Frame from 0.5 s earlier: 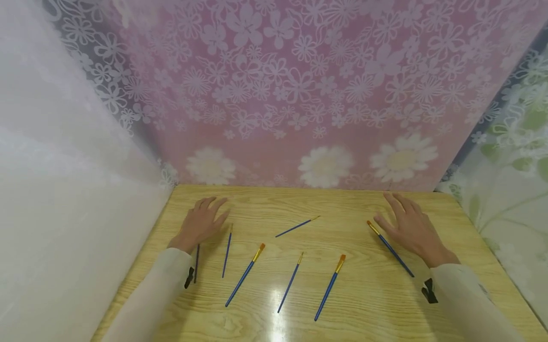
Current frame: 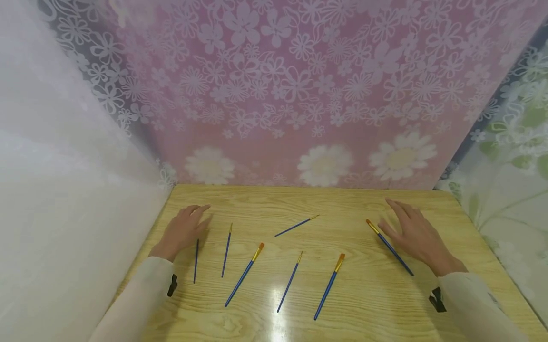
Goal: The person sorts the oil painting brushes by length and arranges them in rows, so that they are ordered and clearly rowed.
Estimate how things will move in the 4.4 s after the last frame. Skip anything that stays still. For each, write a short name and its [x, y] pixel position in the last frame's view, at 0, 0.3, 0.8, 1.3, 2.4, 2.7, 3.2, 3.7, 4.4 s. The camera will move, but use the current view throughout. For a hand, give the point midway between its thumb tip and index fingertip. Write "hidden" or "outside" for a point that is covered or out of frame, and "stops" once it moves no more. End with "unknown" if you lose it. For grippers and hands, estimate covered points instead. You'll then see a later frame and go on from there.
wide-tipped blue paintbrush: [390, 247] [390, 247] [390, 247] [389, 247] [387, 243] [385, 242] [381, 235] [365, 228] [354, 221]
left hand: [216, 213] [207, 218] [192, 230] [187, 236] stops
right hand: [387, 211] [388, 217] [389, 230] [386, 240] [385, 241] [386, 240] [381, 233] [368, 226] [357, 216]

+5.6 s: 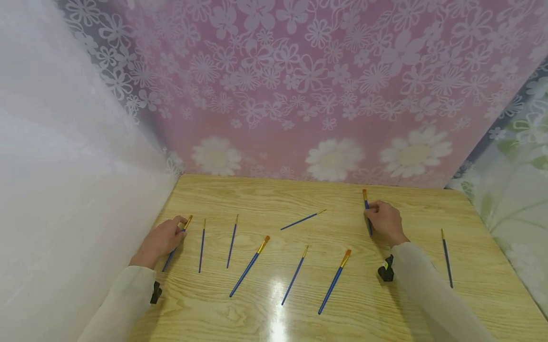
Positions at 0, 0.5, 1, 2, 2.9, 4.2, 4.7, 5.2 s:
right hand: [371, 208] [371, 209] [375, 208] [404, 222] [448, 239] [451, 247] stops

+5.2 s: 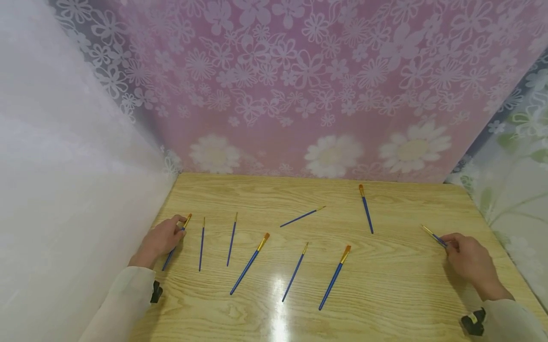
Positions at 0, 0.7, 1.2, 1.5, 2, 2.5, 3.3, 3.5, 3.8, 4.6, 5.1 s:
thin blue paintbrush: [447, 247] [433, 258] [415, 270] [405, 275] [392, 274] [385, 273] [383, 273] [383, 274] [382, 269] stops
right hand: [449, 241] [432, 247] [413, 258] [405, 261] [393, 264] [387, 263] [386, 262] [386, 262] [384, 261] [371, 259] [351, 262]

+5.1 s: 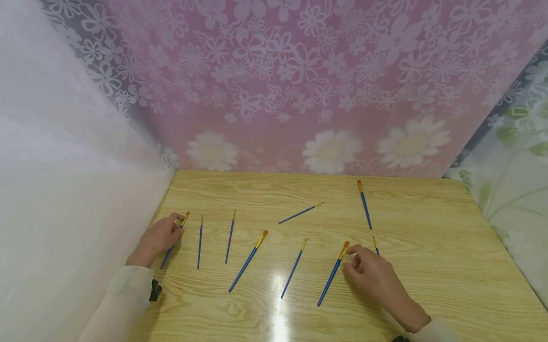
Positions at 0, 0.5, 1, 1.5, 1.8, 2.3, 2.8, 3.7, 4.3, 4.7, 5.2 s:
wide-tipped blue paintbrush: [333, 274] [333, 273] [335, 274] [341, 275] [343, 274] [345, 271] [347, 267] [379, 227] [381, 216] [383, 213] [381, 208]
right hand: [350, 259] [336, 267] [336, 271] [340, 269] [344, 264] [345, 267] [348, 262] [379, 221] [383, 210] [384, 206] [383, 202]

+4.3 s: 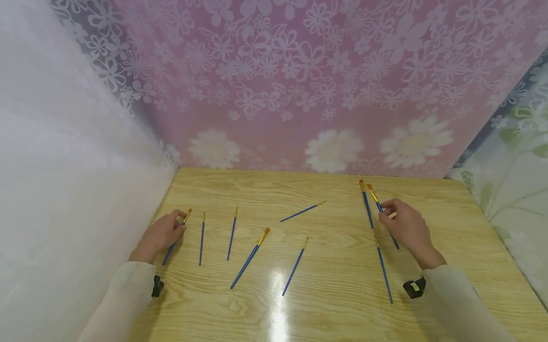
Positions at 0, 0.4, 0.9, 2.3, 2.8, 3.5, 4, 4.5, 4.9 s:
wide-tipped blue paintbrush: [384, 216] [385, 212] [383, 208] [377, 203] stops
right hand: [385, 209] [386, 205] [385, 202] [381, 198] [381, 198] [382, 197] [374, 197] [351, 204] [331, 219]

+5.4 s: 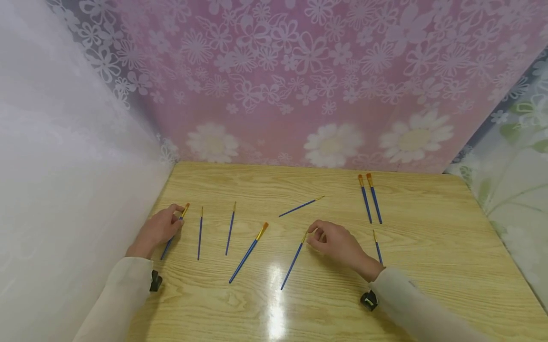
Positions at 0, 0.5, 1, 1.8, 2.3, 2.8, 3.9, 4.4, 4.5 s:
thin blue paintbrush: [294, 260] [294, 260] [294, 261] [308, 264] [311, 254] [315, 252] [349, 241] [371, 241] [375, 242]
right hand: [313, 237] [303, 253] [301, 258] [306, 258] [311, 252] [317, 252] [347, 237] [370, 236] [375, 236]

